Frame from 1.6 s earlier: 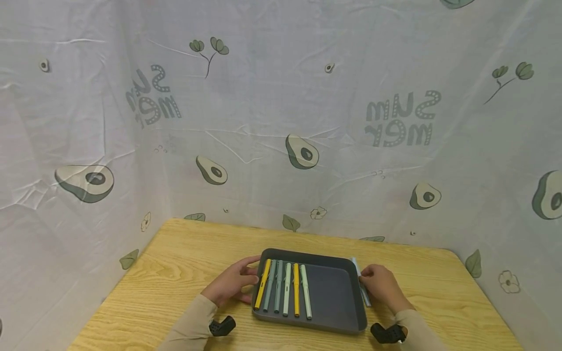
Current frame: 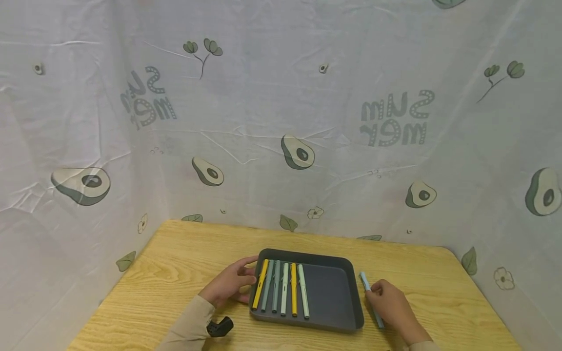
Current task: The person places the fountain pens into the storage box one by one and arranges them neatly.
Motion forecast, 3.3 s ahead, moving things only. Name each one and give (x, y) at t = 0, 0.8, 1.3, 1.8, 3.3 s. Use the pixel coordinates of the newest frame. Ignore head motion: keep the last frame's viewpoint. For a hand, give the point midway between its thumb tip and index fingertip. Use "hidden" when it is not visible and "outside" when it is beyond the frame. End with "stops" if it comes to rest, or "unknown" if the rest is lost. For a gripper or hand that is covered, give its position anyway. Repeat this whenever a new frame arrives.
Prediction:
light blue fountain pen: (371, 298) (375, 297) (381, 290) (381, 291) (332, 280)
right hand: (374, 292) (377, 286) (384, 276) (386, 278) (336, 268)

